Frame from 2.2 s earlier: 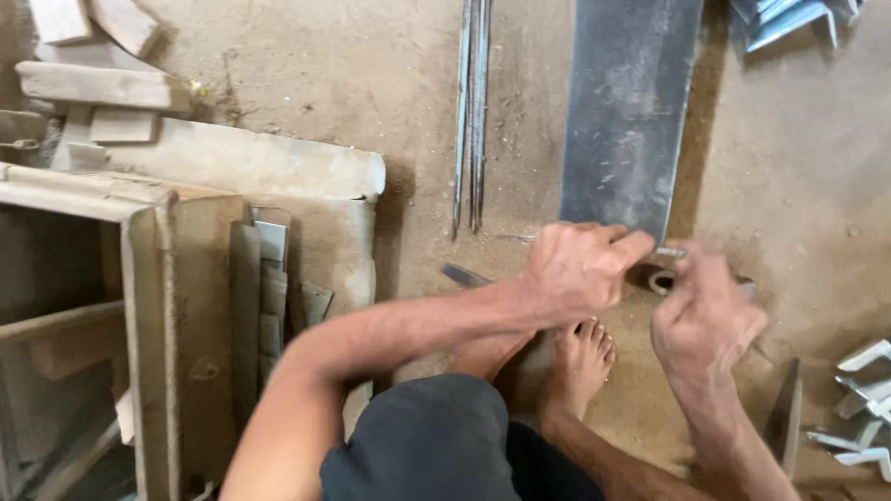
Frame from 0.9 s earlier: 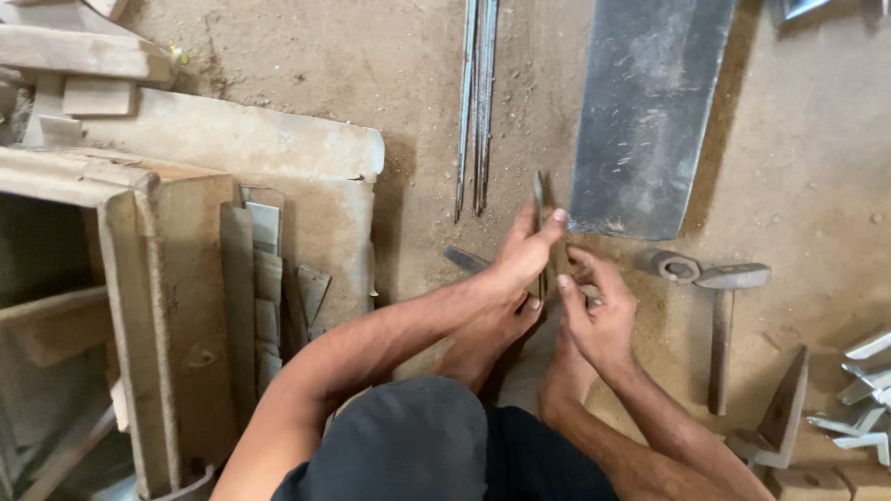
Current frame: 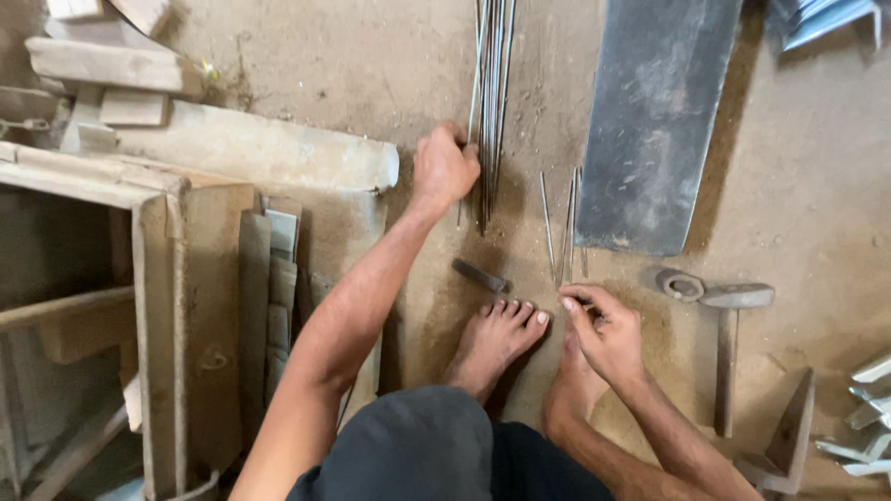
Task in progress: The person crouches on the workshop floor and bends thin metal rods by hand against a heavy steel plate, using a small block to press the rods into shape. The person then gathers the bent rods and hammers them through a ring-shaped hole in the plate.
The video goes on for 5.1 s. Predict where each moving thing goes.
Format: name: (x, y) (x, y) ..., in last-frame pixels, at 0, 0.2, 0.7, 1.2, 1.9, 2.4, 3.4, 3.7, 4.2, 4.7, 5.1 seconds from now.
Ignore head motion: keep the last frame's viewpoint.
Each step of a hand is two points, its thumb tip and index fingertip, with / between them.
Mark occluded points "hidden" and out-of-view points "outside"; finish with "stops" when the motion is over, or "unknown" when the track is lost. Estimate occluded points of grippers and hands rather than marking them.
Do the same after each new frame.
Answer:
short steel chisel: (480, 274) (480, 274) (480, 274) (480, 274) (480, 274) (480, 274) (587, 215) (732, 33) (723, 47) (728, 64) (736, 77)
wooden-handled steel hammer: (729, 334) (729, 334) (729, 334) (729, 334) (729, 334) (729, 334) (729, 334) (729, 334) (729, 334) (742, 318) outside
bunch of thin metal rods: (487, 111) (491, 94) (490, 107) (717, 78) (716, 87) (721, 76) (708, 91) (701, 97) (699, 94) (698, 75) (698, 75)
left hand: (474, 148)/(466, 144) (492, 145)/(473, 143) (485, 160)/(484, 146) (659, 183)/(708, 140) (702, 90)/(687, 96) (654, 132)/(665, 96) (580, 192)/(602, 189) (756, 54)/(768, 45) (742, 72)/(752, 54) (738, 82)/(752, 62) (746, 97)/(759, 70)
right hand: (569, 302)/(566, 291) (560, 299)/(558, 288) (566, 310)/(562, 297) (622, 271)/(616, 262) (634, 262)/(644, 222) (630, 262)/(645, 232) (626, 257)/(645, 234) (625, 257)/(642, 234) (630, 262)/(645, 238) (721, 328)/(750, 331) (880, 263)/(860, 247)

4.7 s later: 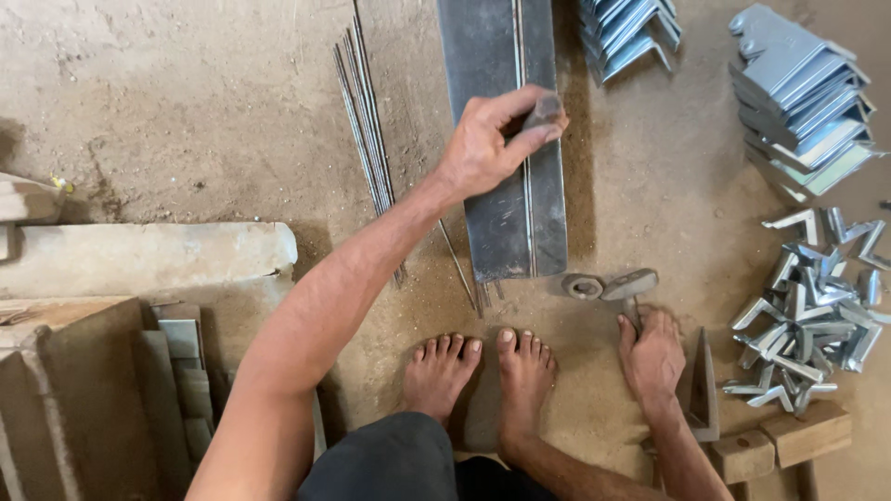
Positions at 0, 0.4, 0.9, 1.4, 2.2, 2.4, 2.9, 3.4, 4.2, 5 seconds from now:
short steel chisel: (543, 114) (549, 128) (543, 122) (505, 85) hidden hidden hidden hidden (390, 338) (390, 338)
wooden-handled steel hammer: (633, 302) (838, 254) (685, 307) (617, 330) hidden hidden hidden hidden (612, 353) (612, 353)
bunch of thin metal rods: (523, 136) (523, 136) (523, 136) (523, 140) (547, 291) (534, 310) (519, 313) (518, 311) (547, 294) (488, 344)
left hand: (553, 129)/(559, 111) (560, 144)/(563, 121) (552, 135)/(555, 110) (517, 83)/(523, 77) (506, 330)/(523, 298) (507, 321)/(525, 300) (500, 320)/(497, 306) (497, 321)/(493, 307) (525, 293)/(522, 303) (480, 353)/(471, 361)
right hand: (620, 315)/(643, 311) (682, 264)/(668, 252) (592, 236)/(607, 246) (633, 321)/(653, 298) (566, 311)/(556, 295) (557, 330)/(550, 313) (547, 328)/(533, 306) (539, 324)/(530, 309) (573, 299)/(565, 297) (508, 356)/(500, 341)

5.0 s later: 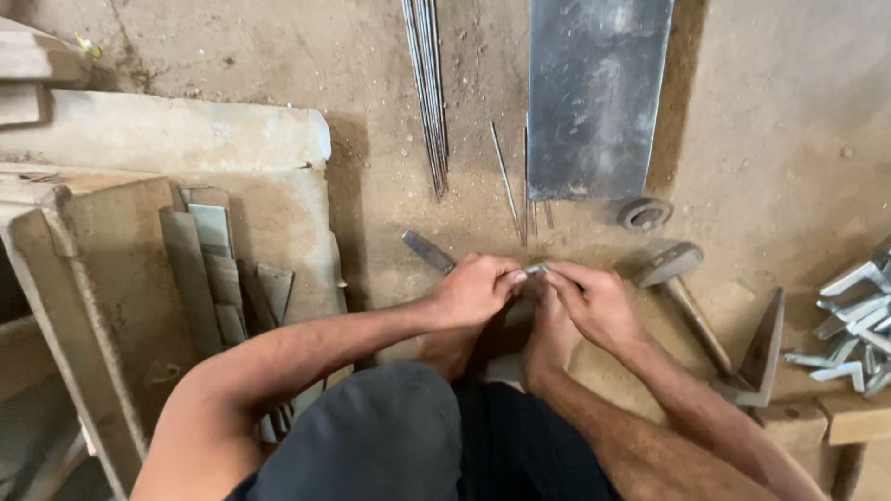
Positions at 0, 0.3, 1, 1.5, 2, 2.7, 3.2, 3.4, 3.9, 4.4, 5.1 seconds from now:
short steel chisel: (429, 252) (429, 252) (429, 252) (429, 252) (429, 252) (429, 252) (429, 252) (429, 252) (429, 252) (485, 171) outside
bunch of thin metal rods: (533, 269) (522, 242) (515, 201) (515, 201) (515, 201) (515, 201) hidden hidden hidden hidden hidden
bunch of thin metal rods: hidden hidden hidden (423, 22) (410, 16) outside (714, 12) outside outside outside outside
left hand: (524, 276)/(512, 284) (513, 252)/(506, 267) (500, 197)/(502, 178) (427, 49)/(405, 34) (412, 47)/(408, 35) (415, 17)/(409, 3) (691, 87)/(703, 69) outside (580, 45)/(552, 55) (443, 266)/(456, 250) outside
right hand: (554, 285)/(546, 268) (530, 253)/(523, 236) (538, 245)/(549, 203) (531, 268)/(529, 247) (562, 255)/(557, 236) (595, 219)/(592, 202) (599, 165)/(604, 139) (599, 202)/(606, 152) (606, 196)/(599, 167) (595, 192)/(605, 163) (598, 195)/(602, 168)

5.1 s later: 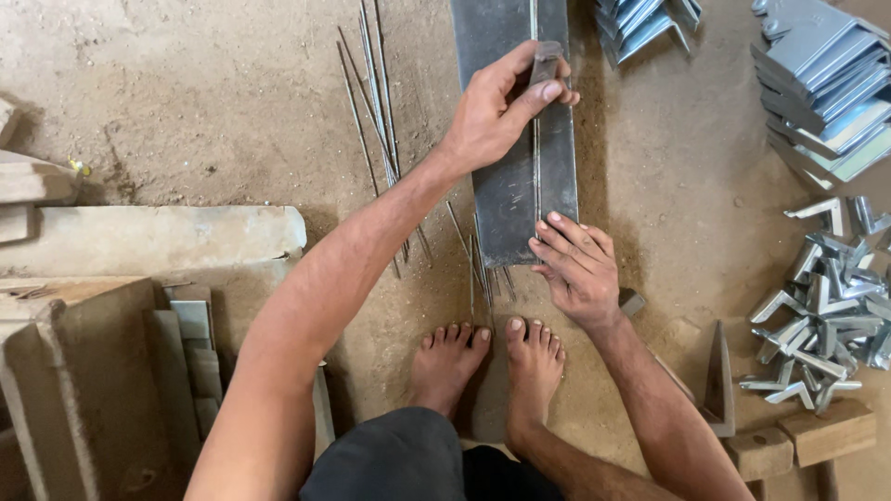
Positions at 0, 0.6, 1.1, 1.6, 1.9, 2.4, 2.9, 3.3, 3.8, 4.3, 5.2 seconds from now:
short steel chisel: (544, 70) (549, 80) (558, 112) (551, 101) (549, 99) (499, 225) (450, 274) (418, 305) (385, 338) stops
wooden-handled steel hammer: (632, 303) (631, 331) (667, 96) (670, 230) (623, 335) (604, 342) stops
bunch of thin metal rods: (536, 122) (534, 113) (534, 113) (534, 113) (537, 134) (606, 144) (531, 311) (522, 314) (517, 318) (523, 299) (498, 352)
left hand: (560, 88)/(566, 76) (565, 102)/(569, 81) (569, 123)/(574, 94) (562, 113)/(563, 84) (565, 114)/(564, 99) (512, 242)/(508, 242) (496, 326)/(522, 296) (485, 340)/(485, 312) (485, 346)/(490, 311) (495, 307)/(500, 297) (470, 357)/(476, 350)
right hand: (539, 264)/(538, 243) (638, 352)/(658, 336) (689, 191)/(652, 200) (658, 324)/(673, 305) (639, 317)/(661, 293) (605, 165)/(596, 156) (537, 323)/(529, 326) (542, 327)/(544, 313) (538, 329)/(537, 322) (543, 297)/(545, 297) (528, 371)/(505, 353)

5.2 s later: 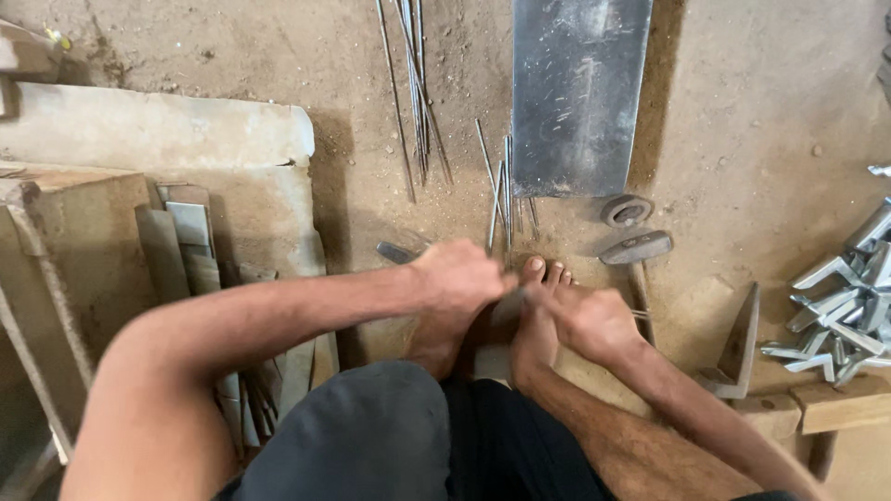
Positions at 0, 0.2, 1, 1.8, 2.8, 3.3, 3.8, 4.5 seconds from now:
short steel chisel: (397, 253) (397, 253) (397, 253) (397, 253) (397, 253) (437, 219) (488, 174) outside
bunch of thin metal rods: (518, 285) (524, 223) (494, 208) (494, 208) hidden hidden hidden hidden
bunch of thin metal rods: hidden hidden (396, 48) (363, 32) (643, 7) outside outside outside
left hand: (487, 289)/(493, 282) (499, 224)/(504, 234) (411, 32)/(375, 19) (377, 40)/(375, 34) (616, 57)/(601, 62) (429, 268)/(439, 245) (481, 144)/(493, 154) outside
right hand: (547, 309)/(525, 288) (548, 255)/(537, 240) (502, 257)/(500, 241) (522, 256)/(522, 236) (569, 213)/(586, 161) (579, 189)/(590, 152) stops

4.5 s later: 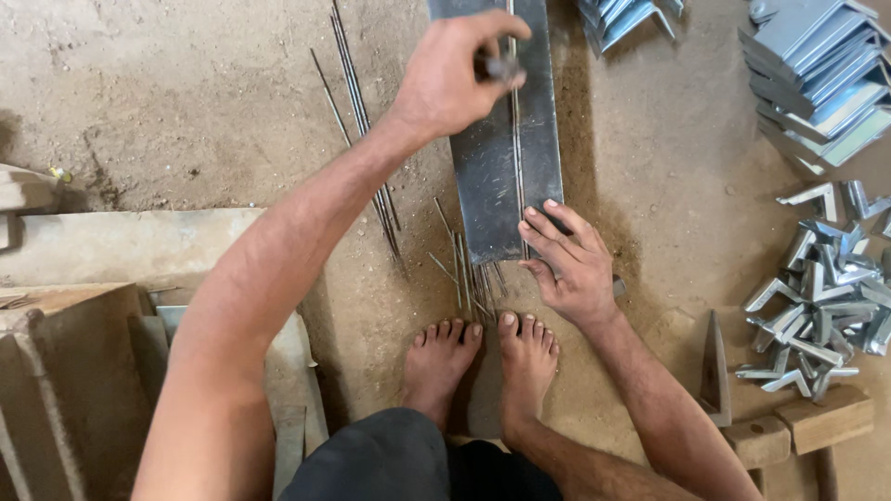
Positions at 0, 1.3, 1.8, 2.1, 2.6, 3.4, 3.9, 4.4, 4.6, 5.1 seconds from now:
short steel chisel: (498, 67) (518, 62) (519, 94) (517, 94) (504, 76) (409, 253) (365, 336) stops
wooden-handled steel hammer: (618, 288) (598, 305) (768, 256) outside (635, 253) (577, 342) stops
bunch of thin metal rods: (515, 114) (497, 99) (497, 99) (497, 99) (494, 87) (606, 152) (502, 315) (492, 338) (487, 371) (464, 291)
left hand: (513, 65)/(514, 44) (530, 88)/(541, 71) (532, 106)/(545, 87) (533, 107)/(548, 83) (532, 102)/(540, 80) (404, 326)/(411, 293) (466, 332)/(471, 314) (464, 354)/(464, 346) (460, 365)/(464, 359) (447, 276)/(421, 251)
right hand: (520, 259)/(523, 225) (589, 326)/(620, 313) (693, 306)/(673, 312) (732, 235)/(691, 247) (632, 328)/(648, 332) (603, 156)/(599, 160) (539, 322)/(535, 312) (515, 355)/(503, 334) (531, 385)/(506, 369) (484, 307)/(488, 274)

